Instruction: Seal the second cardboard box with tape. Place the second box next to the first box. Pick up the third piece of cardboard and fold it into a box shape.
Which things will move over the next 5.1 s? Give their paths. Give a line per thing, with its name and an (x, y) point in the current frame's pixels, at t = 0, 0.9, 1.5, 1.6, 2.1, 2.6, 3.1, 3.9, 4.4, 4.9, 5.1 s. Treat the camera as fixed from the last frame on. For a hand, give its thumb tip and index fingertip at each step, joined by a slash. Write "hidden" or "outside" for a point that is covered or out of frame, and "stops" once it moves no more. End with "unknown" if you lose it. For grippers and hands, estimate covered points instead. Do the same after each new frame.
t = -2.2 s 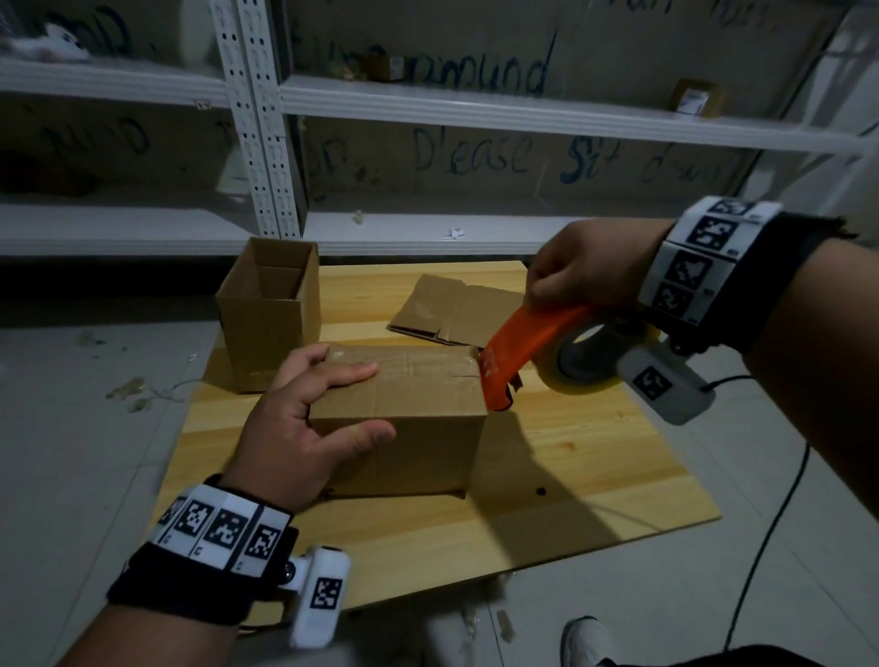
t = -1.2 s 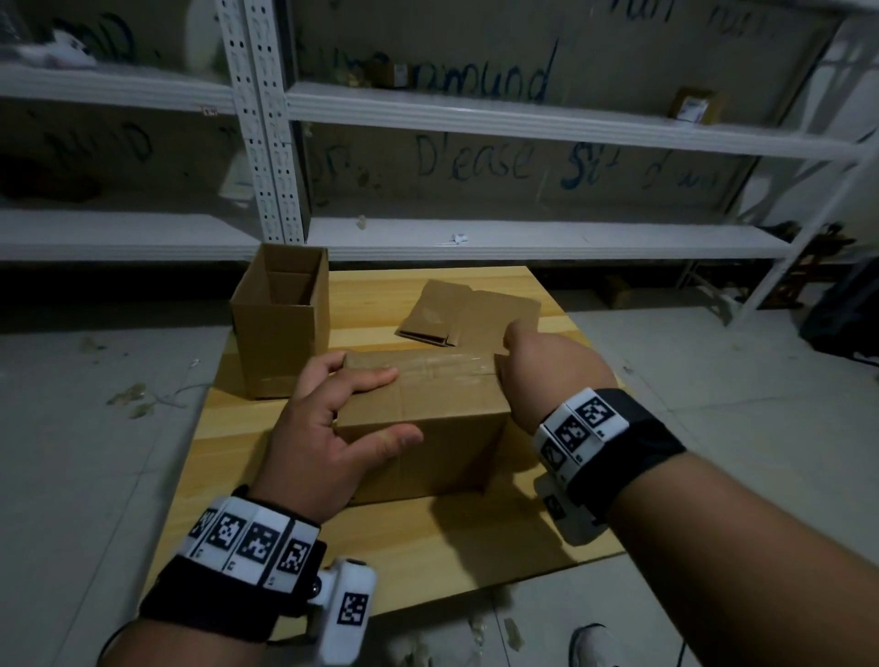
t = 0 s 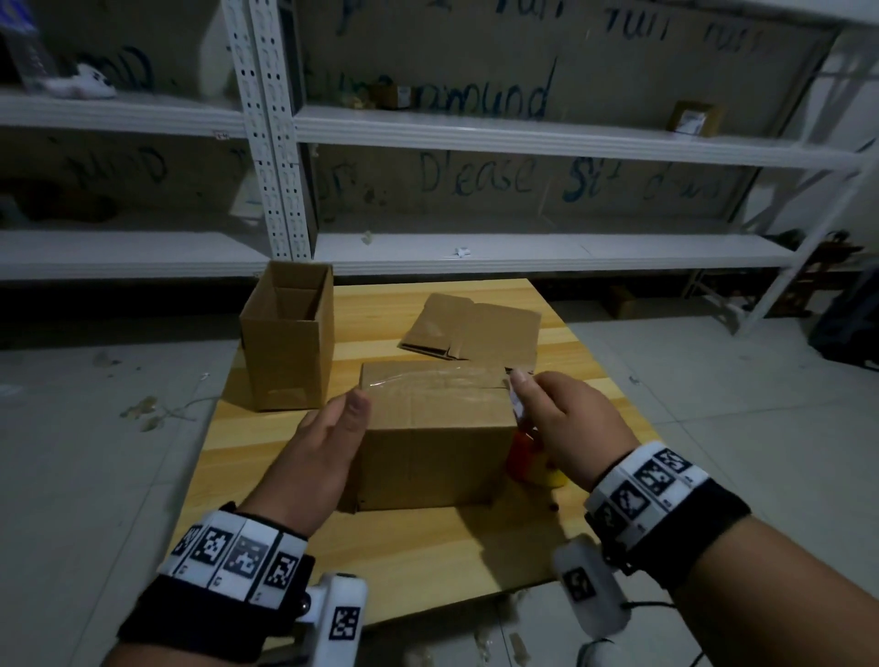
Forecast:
small brown cardboard box: (433, 433) (378, 420) (365, 384) (373, 374) (340, 335) (331, 313) stops
foldable brown cardboard carton: (472, 331) (472, 331) (472, 331) (472, 331) (472, 331) (472, 331) (470, 333) (476, 312) (464, 264) (434, 374) (404, 422)
left hand: (352, 384)/(376, 380) (343, 426)/(281, 350) (386, 439)/(352, 396) (381, 440)/(368, 414) (372, 405)/(329, 375) (346, 401)/(325, 382) (369, 410)/(352, 396) (370, 408)/(355, 394) (375, 392)/(342, 360) (388, 410)/(350, 365) (346, 404)/(327, 392)
right hand: (511, 370)/(511, 404) (495, 403)/(475, 401) (420, 385)/(408, 392) (402, 400)/(400, 397) (369, 358)/(390, 338) (412, 293)/(425, 280) (522, 353)/(532, 323) (536, 339)/(533, 336) (565, 258)/(558, 251) (563, 300)/(541, 283) (510, 343)/(534, 293)

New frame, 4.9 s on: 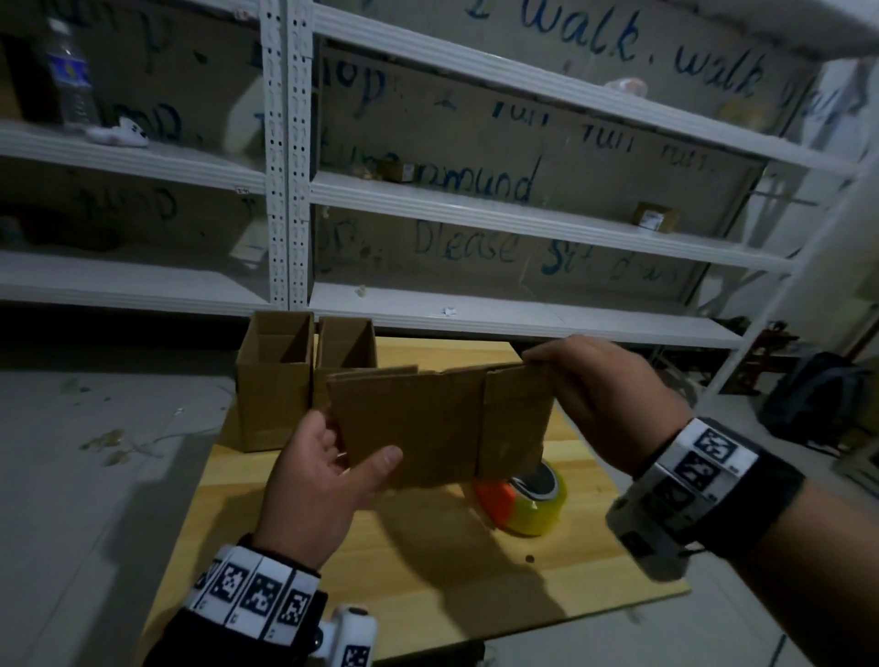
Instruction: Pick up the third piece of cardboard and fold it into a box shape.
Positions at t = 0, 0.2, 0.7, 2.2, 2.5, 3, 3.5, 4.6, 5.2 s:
foldable brown cardboard carton: (439, 424) (409, 465) (398, 473) (417, 476) (421, 474) (421, 477) (419, 476) (420, 487) (423, 487)
orange tape dispenser with tape roll: (522, 499) (522, 499) (522, 499) (522, 499) (522, 499) (522, 499) (522, 499) (522, 499) (517, 464)
left hand: (396, 453)/(365, 411) (358, 445)/(341, 434) (391, 510)/(340, 424) (356, 462)/(357, 430) (370, 469)/(357, 416) (402, 493)/(376, 414) (370, 456)/(357, 419) (365, 453)/(362, 462) (357, 459)/(356, 458)
right hand: (549, 370)/(531, 354) (503, 402)/(523, 360) (460, 474)/(475, 394) (492, 460)/(454, 410) (487, 457)/(443, 410) (471, 468)/(441, 413) (453, 472)/(465, 422) (524, 410)/(510, 397) (509, 474)/(519, 415)

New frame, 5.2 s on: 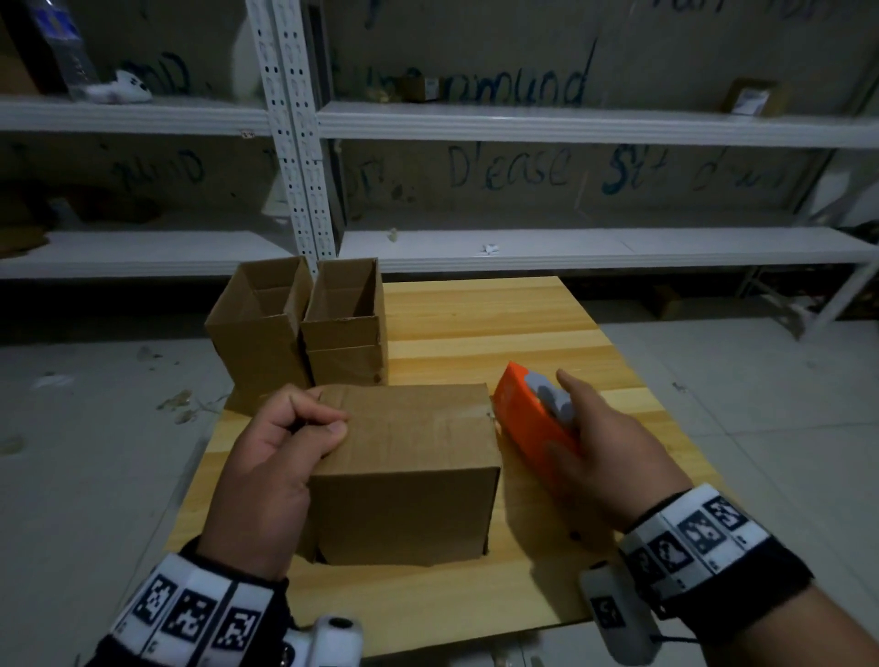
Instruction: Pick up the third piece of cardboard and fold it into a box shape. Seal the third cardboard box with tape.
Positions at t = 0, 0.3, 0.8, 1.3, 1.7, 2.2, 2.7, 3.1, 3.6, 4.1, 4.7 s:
foldable brown cardboard carton: (407, 470) (393, 471) (371, 494) (362, 500) (362, 500) (362, 500) (362, 500) (358, 504) (348, 508) (348, 502) (329, 509)
orange tape dispenser with tape roll: (549, 429) (534, 304) (198, 367) (19, 406) outside outside outside outside outside (84, 400) (283, 376)
left hand: (334, 432)/(331, 431) (344, 414)/(336, 424) (333, 409)/(343, 397) (244, 343)/(279, 338) (290, 375)/(267, 344) (288, 419)/(285, 403) (323, 443)/(320, 412) (318, 449)/(322, 431) (345, 478)/(329, 424) (350, 474)/(324, 426) (329, 505)/(311, 439)
right hand: (545, 438)/(558, 364) (610, 268)/(588, 279) (377, 280)/(402, 310) (347, 290)/(381, 314) (339, 296)/(374, 319) (335, 287)/(356, 313) (313, 285)/(337, 310) (335, 281)/(342, 310) (332, 274)/(343, 303) (359, 272)/(374, 280) (473, 263)/(489, 281)

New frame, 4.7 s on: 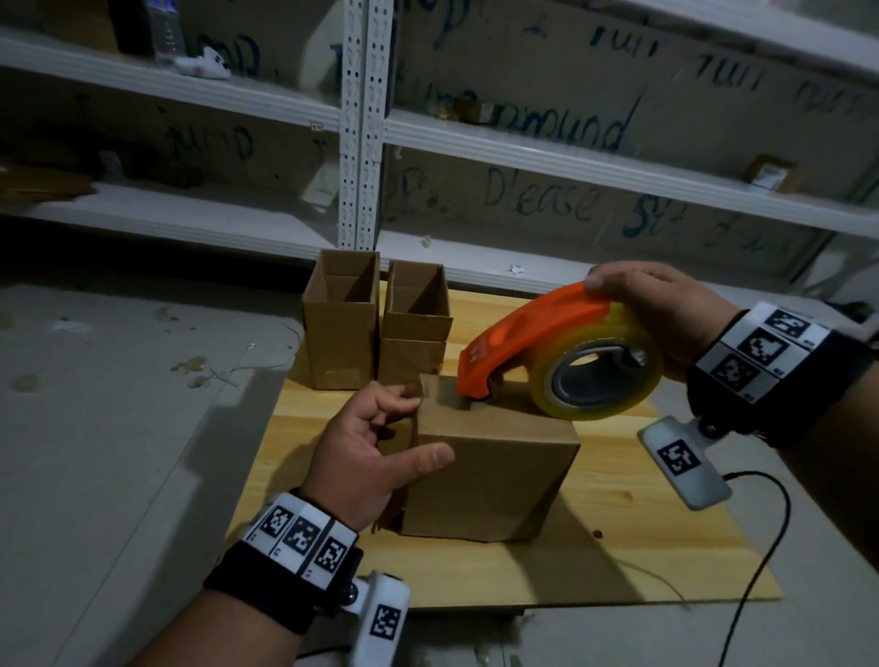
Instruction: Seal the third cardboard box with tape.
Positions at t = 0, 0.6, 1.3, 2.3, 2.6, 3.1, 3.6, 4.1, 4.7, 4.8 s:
foldable brown cardboard carton: (486, 459) (498, 460) (479, 456) (488, 463) (491, 468) (495, 463) (499, 462) (500, 451) stops
orange tape dispenser with tape roll: (574, 352) (609, 379) (646, 398) (616, 437) (608, 426) (576, 393) (580, 443) (624, 446) stops
left hand: (446, 464)/(419, 412) (453, 469)/(455, 402) (451, 481)/(439, 424) (451, 497)/(442, 431) (453, 499)/(440, 438) (457, 495)/(442, 437) (462, 490)/(446, 431) (474, 451)/(435, 371) (486, 415)/(455, 405) (463, 403)/(445, 404)
right hand: (584, 290)/(588, 305) (596, 322)/(583, 335) (625, 378)/(615, 362) (571, 413)/(588, 404) (567, 399)/(590, 390) (559, 380)/(586, 373) (558, 413)/(576, 377) (542, 428)/(547, 395) (516, 419)/(536, 405) (527, 417)/(535, 405)

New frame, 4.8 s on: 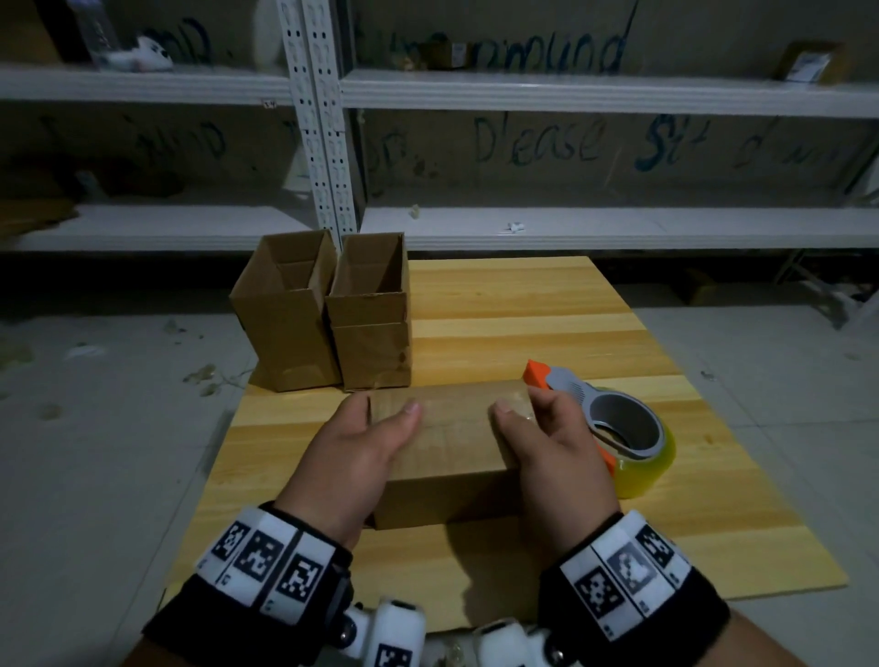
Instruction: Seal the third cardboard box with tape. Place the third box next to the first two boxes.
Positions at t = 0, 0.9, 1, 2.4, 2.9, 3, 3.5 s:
foldable brown cardboard carton: (448, 452) (447, 413) (437, 425) (466, 424) (478, 382) (488, 371) (458, 319)
left hand: (418, 393)/(408, 394) (340, 369)/(347, 333) (341, 375)/(358, 358) (457, 522)/(441, 436) (460, 442)/(450, 351) (469, 443)/(436, 337) (467, 434)/(421, 352)
right hand: (497, 401)/(510, 384) (543, 390)/(537, 361) (533, 402)/(531, 379) (509, 382)/(500, 362) (468, 451)/(524, 357) (485, 425)/(526, 347) (460, 355)/(482, 318)

